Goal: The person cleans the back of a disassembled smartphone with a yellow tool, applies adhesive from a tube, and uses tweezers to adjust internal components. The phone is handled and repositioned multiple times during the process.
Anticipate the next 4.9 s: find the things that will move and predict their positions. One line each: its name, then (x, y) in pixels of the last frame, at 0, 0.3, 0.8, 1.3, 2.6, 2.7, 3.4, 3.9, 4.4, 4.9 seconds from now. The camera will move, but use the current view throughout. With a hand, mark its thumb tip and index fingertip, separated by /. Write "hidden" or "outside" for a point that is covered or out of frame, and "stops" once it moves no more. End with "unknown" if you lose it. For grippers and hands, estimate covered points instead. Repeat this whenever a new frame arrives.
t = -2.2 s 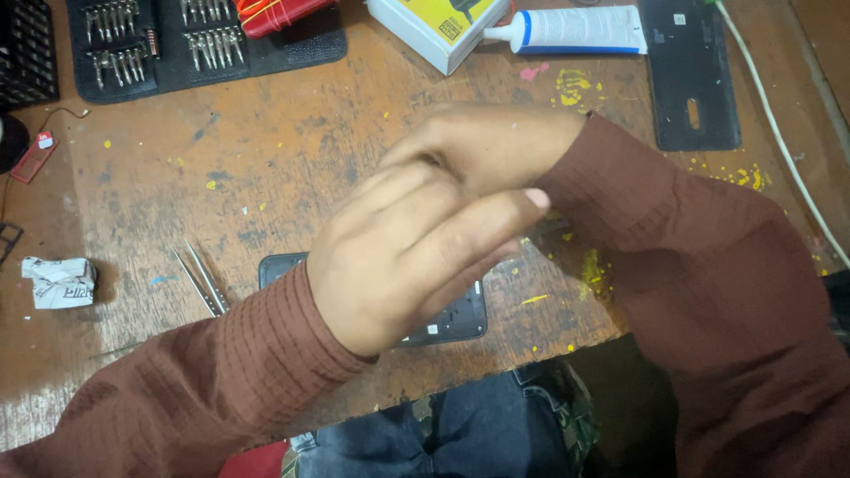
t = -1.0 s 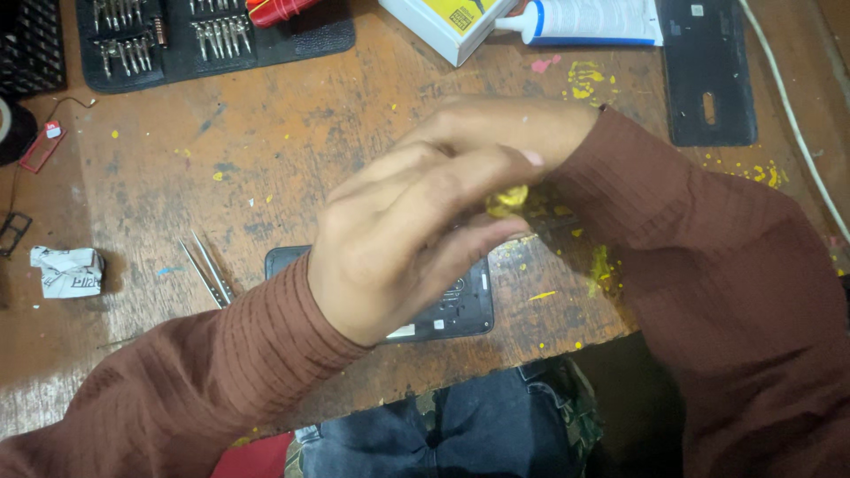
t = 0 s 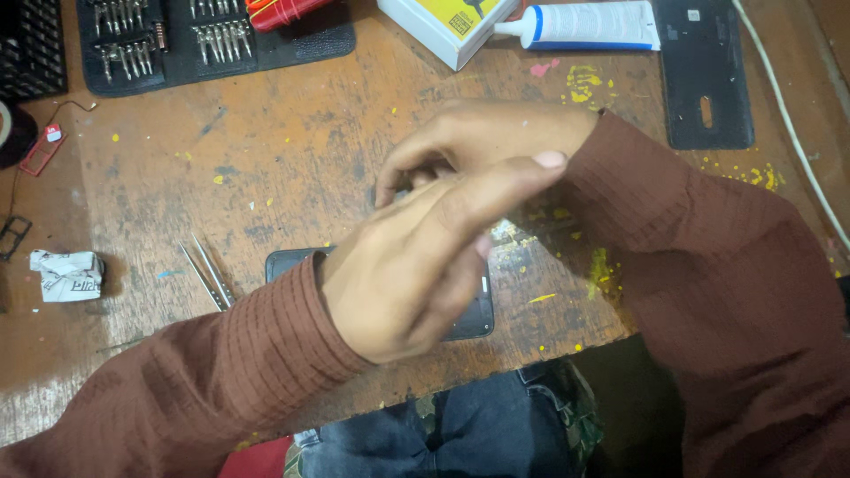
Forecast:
yellow-handled screwdriver: hidden hidden (479, 213) (446, 216) hidden hidden hidden hidden hidden hidden
left hand: (479, 239)/(523, 176) (484, 250)/(538, 195) (462, 229)/(501, 154) (492, 243)/(463, 150) (503, 273)/(523, 210) (501, 272)/(520, 211) (505, 273)/(521, 211) (476, 279)/(569, 232) (479, 256)/(551, 210) (476, 259)/(545, 219)
right hand: (435, 216)/(392, 201) (431, 232)/(387, 208) (444, 233)/(390, 205) (471, 220)/(404, 200) (429, 235)/(387, 207) (431, 236)/(385, 208) (427, 236)/(386, 207) (438, 223)/(383, 205) (436, 238)/(387, 209) (438, 231)/(386, 206)

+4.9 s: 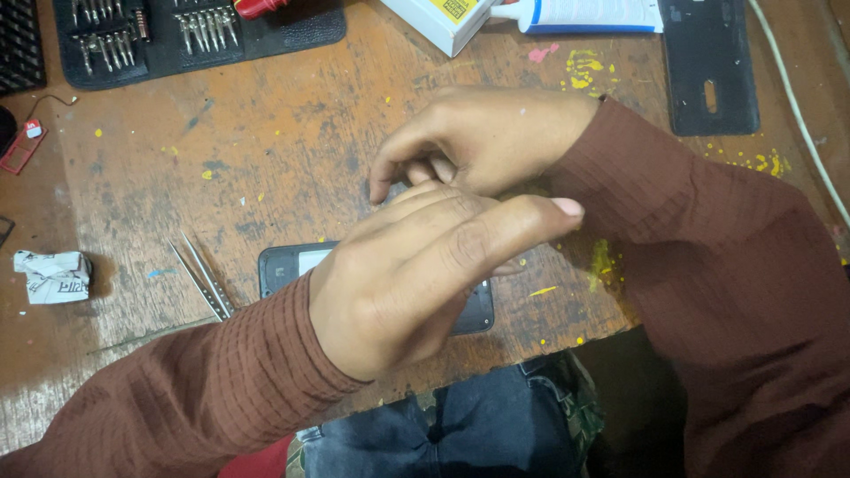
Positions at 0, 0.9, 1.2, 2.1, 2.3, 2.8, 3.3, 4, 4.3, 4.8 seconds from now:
yellow-handled screwdriver: hidden (434, 230) hidden hidden hidden hidden hidden hidden (506, 256) hidden
left hand: (474, 252)/(545, 210) (541, 223)/(528, 150) (480, 250)/(520, 186) (536, 268)/(564, 201) (522, 265)/(550, 189) (489, 248)/(565, 189) (527, 288)/(593, 247) (515, 294)/(577, 228) (550, 284)/(552, 210) (550, 280)/(586, 206)

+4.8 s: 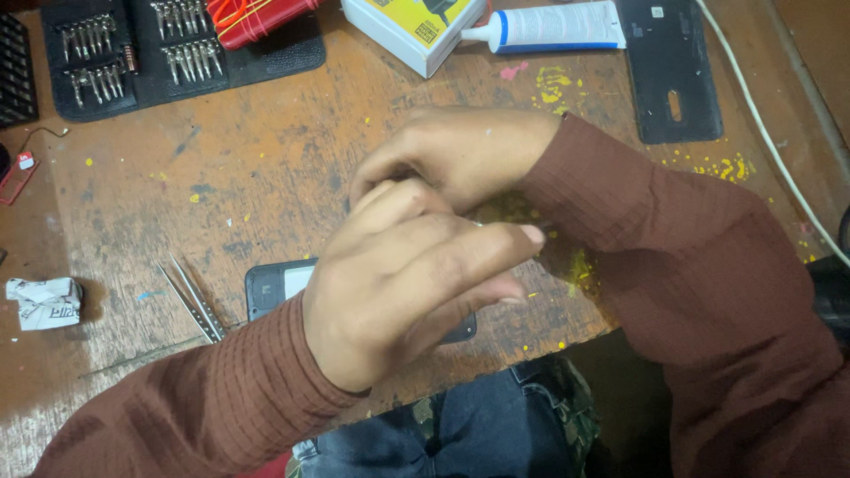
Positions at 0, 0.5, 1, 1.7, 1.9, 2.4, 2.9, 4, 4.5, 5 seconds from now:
yellow-handled screwdriver: hidden hidden hidden hidden hidden hidden hidden hidden (396, 254) (434, 312)
left hand: (521, 288)/(544, 217) (511, 288)/(523, 221) (510, 290)/(537, 227) (492, 269)/(539, 221) (505, 284)/(537, 223) (500, 273)/(507, 210) (498, 282)/(531, 209) (481, 286)/(534, 222) (407, 273)/(383, 189) (427, 316)/(421, 274)
right hand: (401, 235)/(355, 211) (413, 236)/(358, 209) (413, 238)/(360, 214) (411, 242)/(369, 218) (407, 238)/(362, 215) (409, 232)/(364, 212) (405, 236)/(363, 218) (421, 238)/(359, 220) (411, 241)/(376, 225) (409, 281)/(355, 255)

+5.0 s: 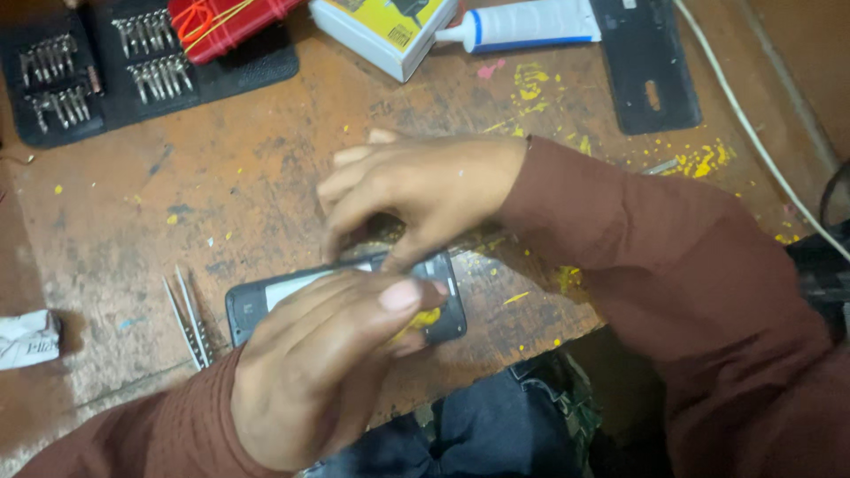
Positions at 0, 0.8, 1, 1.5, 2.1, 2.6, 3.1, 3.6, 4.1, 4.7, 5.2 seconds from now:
yellow-handled screwdriver: (421, 320) hidden hidden hidden hidden hidden hidden (503, 378) (499, 369) (495, 359) (470, 340)
left hand: (416, 323)/(404, 285) (429, 356)/(450, 306) (437, 356)/(469, 306) (473, 331)/(522, 280) (505, 382)/(533, 343) (530, 399)/(539, 359) (508, 387)/(534, 341) (510, 397)/(517, 351) (510, 379)/(545, 317) (526, 387)/(502, 332) (494, 383)/(539, 327)
right hand: (398, 286)/(342, 264) (386, 286)/(337, 252) (386, 281)/(337, 253) (359, 280)/(330, 247) (341, 290)/(327, 243) stops

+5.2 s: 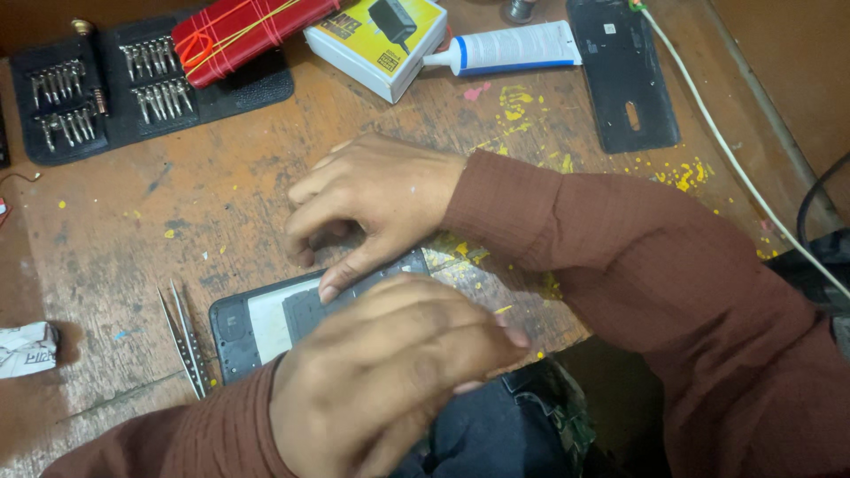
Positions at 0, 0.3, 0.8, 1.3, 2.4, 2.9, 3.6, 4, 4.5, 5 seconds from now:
yellow-handled screwdriver: (448, 353) (435, 343) (464, 368) hidden hidden hidden (426, 338) (437, 349) (451, 363) (471, 392)
left hand: (470, 395)/(511, 341) (488, 380)/(466, 306) (497, 403)/(519, 374) (487, 419)/(508, 380) (448, 388)/(492, 339) (460, 362)/(483, 296) (471, 361)/(487, 315) (468, 354)/(467, 289) (465, 357)/(474, 304) (471, 381)/(472, 356)
right hand: (331, 302)/(316, 259) (339, 285)/(314, 253) (330, 302)/(318, 256) (329, 303)/(317, 255) (331, 300)/(314, 256) (334, 298)/(316, 258) (336, 289)/(313, 256) (338, 290)/(314, 257) (336, 288)/(313, 256) (331, 300)/(318, 253)

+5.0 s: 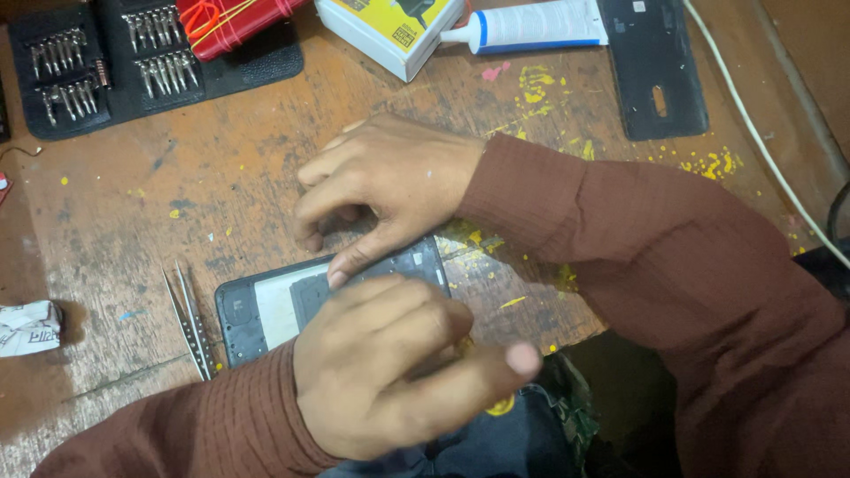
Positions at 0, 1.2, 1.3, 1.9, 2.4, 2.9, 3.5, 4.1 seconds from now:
black smartphone with back cover removed: (335, 308) (316, 231) (321, 217) (321, 175) (329, 141) (303, 136) (295, 126) (260, 74)
yellow-handled screwdriver: (486, 385) (177, 135) (194, 144) (245, 190) (229, 223) (243, 222) (237, 221) (139, 172)
left hand: (485, 373)/(489, 348) (187, 161)/(168, 142) (224, 171)/(192, 136) (292, 250)/(240, 127) (245, 180)/(211, 152) (218, 184)/(228, 144) (196, 180)/(217, 131) (196, 137)/(172, 111)
right hand: (340, 286)/(327, 237) (386, 281)/(330, 173) (379, 263)/(326, 149) (376, 232)/(342, 107) (411, 160)/(367, 121) (391, 162)/(329, 107) (389, 162)/(327, 110) (396, 83)/outside

